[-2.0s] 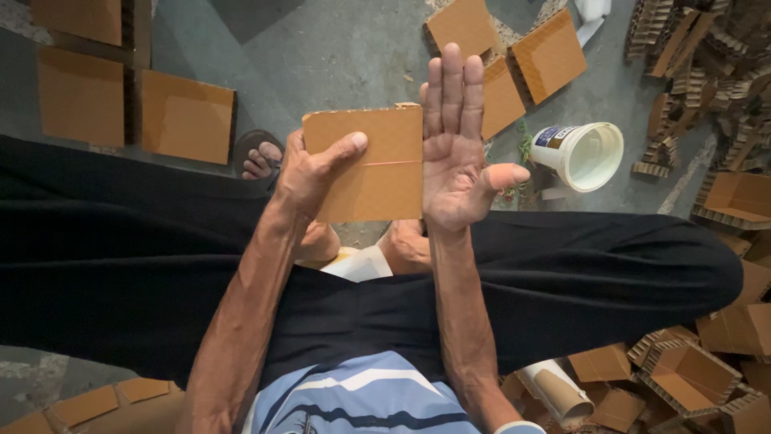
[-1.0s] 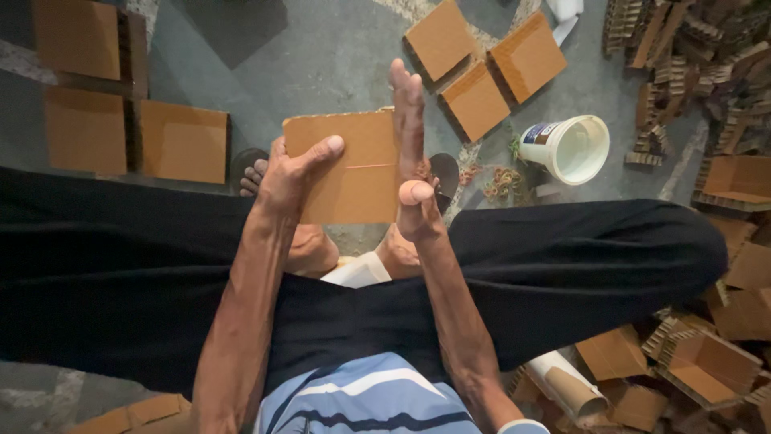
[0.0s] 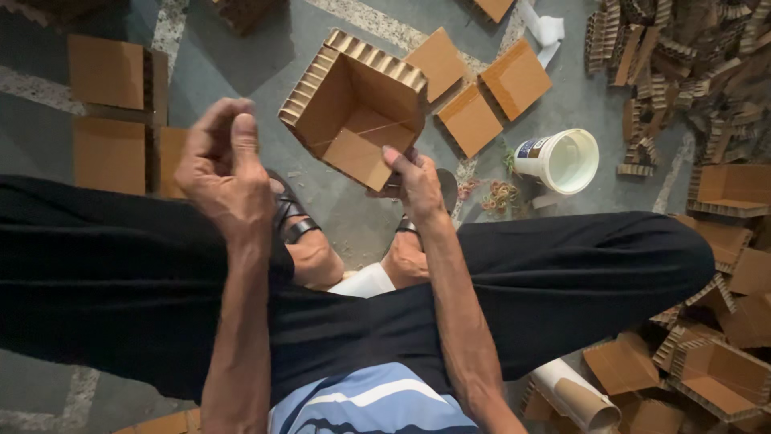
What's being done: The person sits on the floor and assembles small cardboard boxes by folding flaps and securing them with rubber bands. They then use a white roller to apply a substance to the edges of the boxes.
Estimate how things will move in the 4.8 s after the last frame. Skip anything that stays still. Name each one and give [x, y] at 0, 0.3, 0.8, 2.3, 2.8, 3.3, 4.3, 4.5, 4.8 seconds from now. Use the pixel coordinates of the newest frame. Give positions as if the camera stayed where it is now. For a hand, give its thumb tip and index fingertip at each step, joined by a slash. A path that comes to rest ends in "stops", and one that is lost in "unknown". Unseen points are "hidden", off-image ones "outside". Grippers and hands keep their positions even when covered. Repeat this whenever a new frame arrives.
folded cardboard corner box: [355, 111] [365, 119] [343, 130] hidden hidden hidden hidden hidden hidden
three-panel cardboard corner box: [472, 101] [472, 101] [472, 101] [472, 101] [472, 101] [464, 99] [367, 124] [370, 124] [363, 124]
left hand: [254, 118]/[247, 105] [277, 118]/[282, 92] [256, 118]/[297, 116] [304, 119]/[266, 104] [326, 137]/[283, 113] [340, 139]/[300, 110] [339, 158]/[310, 137] [354, 169]/[323, 161] [357, 176]/[327, 172]
right hand: [392, 154]/[380, 151] [398, 159]/[383, 146] [392, 164]/[402, 136] outside [532, 91]/[564, 61] [512, 108]/[538, 77] [414, 136]/[420, 119] [415, 142]/[419, 127] [398, 142]/[403, 125]

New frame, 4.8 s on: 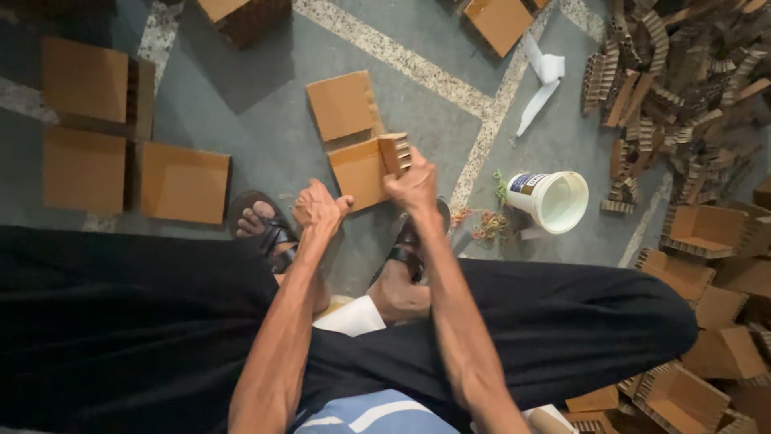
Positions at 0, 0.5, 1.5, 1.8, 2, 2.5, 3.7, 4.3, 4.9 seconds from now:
three-panel cardboard corner box: [359, 151] [359, 154] [366, 177] [363, 175] [357, 171] [353, 170] [333, 112] [351, 158] [351, 158]
left hand: [349, 197]/[318, 191] [345, 114]/[317, 80] [367, 171]/[384, 142] [362, 167]/[384, 139] [373, 152]/[381, 134] [382, 159]/[376, 132] [371, 85]/[366, 74] [418, 152]/[420, 139] [300, 134]/[307, 99]
right hand: [394, 170]/[400, 152] [384, 174]/[391, 162] [382, 174]/[394, 161] [381, 172]/[392, 160] [378, 166]/[388, 156] [375, 163]/[388, 150] [373, 142]/[374, 147] [419, 149]/[415, 146] [415, 159]/[406, 135]

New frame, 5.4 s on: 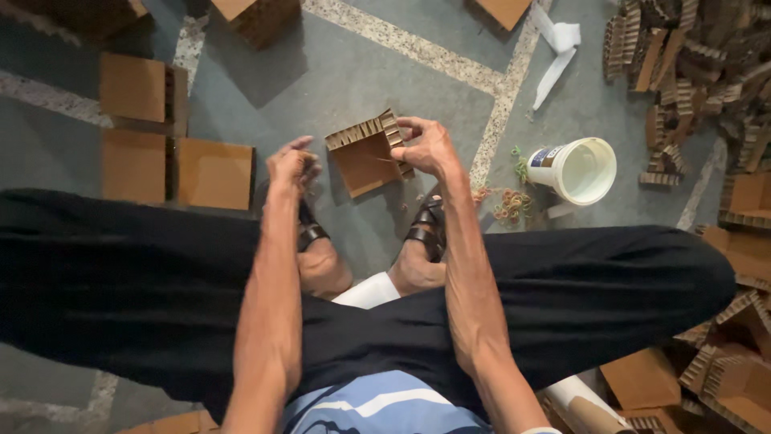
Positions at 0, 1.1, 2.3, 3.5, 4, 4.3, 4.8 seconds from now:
three-panel cardboard corner box: [367, 154] [364, 136] [383, 195] [384, 192] [382, 190] [377, 183] [379, 185]
thin orange rubber band: [376, 154] hidden [397, 192] [400, 190] [400, 188] [395, 179] [392, 179]
left hand: [309, 147]/[302, 126] [411, 159]/[389, 138] [351, 168]/[363, 158] [358, 173]/[354, 164] [359, 169]/[357, 161] [347, 161]/[353, 150] [349, 160]/[351, 150]
right hand: [399, 153]/[400, 119] [385, 164]/[397, 151] [599, 243]/[560, 95] [571, 199]/[518, 82] [570, 193]/[516, 82] [585, 196]/[540, 84] [543, 220]/[511, 102]

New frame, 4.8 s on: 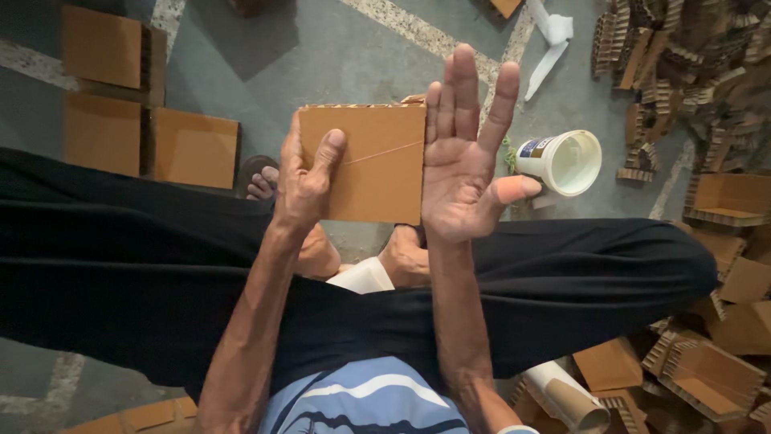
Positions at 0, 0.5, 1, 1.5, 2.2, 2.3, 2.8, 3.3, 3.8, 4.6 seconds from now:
right hand: [537, 194]/[509, 75] [519, 199]/[490, 80] [508, 189]/[474, 77] unknown

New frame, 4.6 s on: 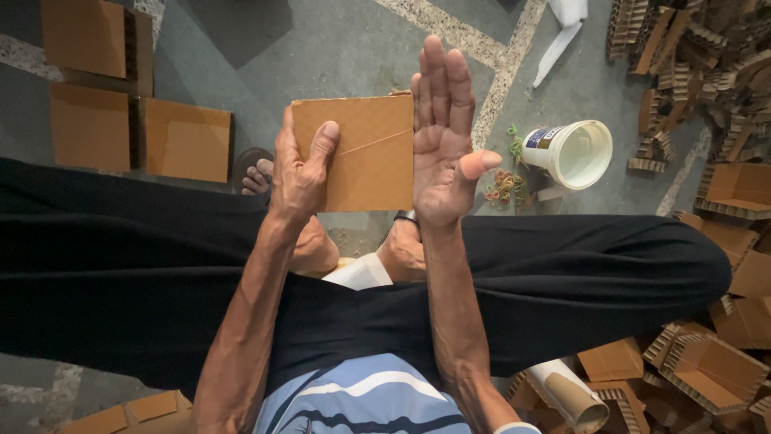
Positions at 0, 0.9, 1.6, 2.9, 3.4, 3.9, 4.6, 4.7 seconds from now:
three-panel cardboard corner box: [354, 153] [354, 154] [353, 154] [348, 104] [335, 73] hidden hidden hidden
left hand: [334, 126]/[330, 115] [333, 126]/[330, 117] [333, 125]/[331, 116] [271, 99]/[308, 89] [291, 104]/[305, 89] [306, 121]/[328, 128] [337, 138]/[352, 142] [342, 137]/[356, 142]
right hand: [497, 165]/[457, 65] [496, 166]/[455, 66] [497, 163]/[455, 66] [439, 184]/[469, 93] [349, 137]/[406, 90] [709, 196]/[709, 160] [489, 26]/outside [491, 24]/outside

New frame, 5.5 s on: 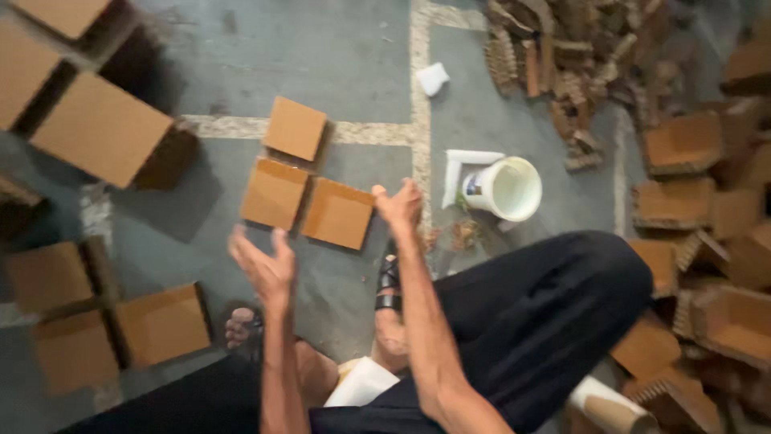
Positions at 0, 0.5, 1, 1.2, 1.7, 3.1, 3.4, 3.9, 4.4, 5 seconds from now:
three-panel cardboard corner box: [296, 187] [301, 209] [294, 210] [297, 204] [305, 213] [318, 230] [325, 238] [326, 239] [326, 240] [322, 257]
left hand: [279, 238]/[242, 233] [305, 256]/[281, 258] [316, 258]/[299, 262] [315, 256]/[301, 258] [289, 181]/[260, 162] [333, 212]/[321, 191] [338, 218]/[322, 197] [336, 216]/[319, 196] [340, 222]/[324, 201] [341, 215]/[334, 197]
right hand: [376, 189]/[407, 179] [350, 220]/[378, 206] [338, 220]/[347, 204] [338, 222]/[347, 201] [338, 226]/[344, 205] [334, 226]/[346, 202] [379, 215]/[378, 208] [410, 236]/[411, 230] [395, 203]/[398, 205] [352, 218]/[351, 220]

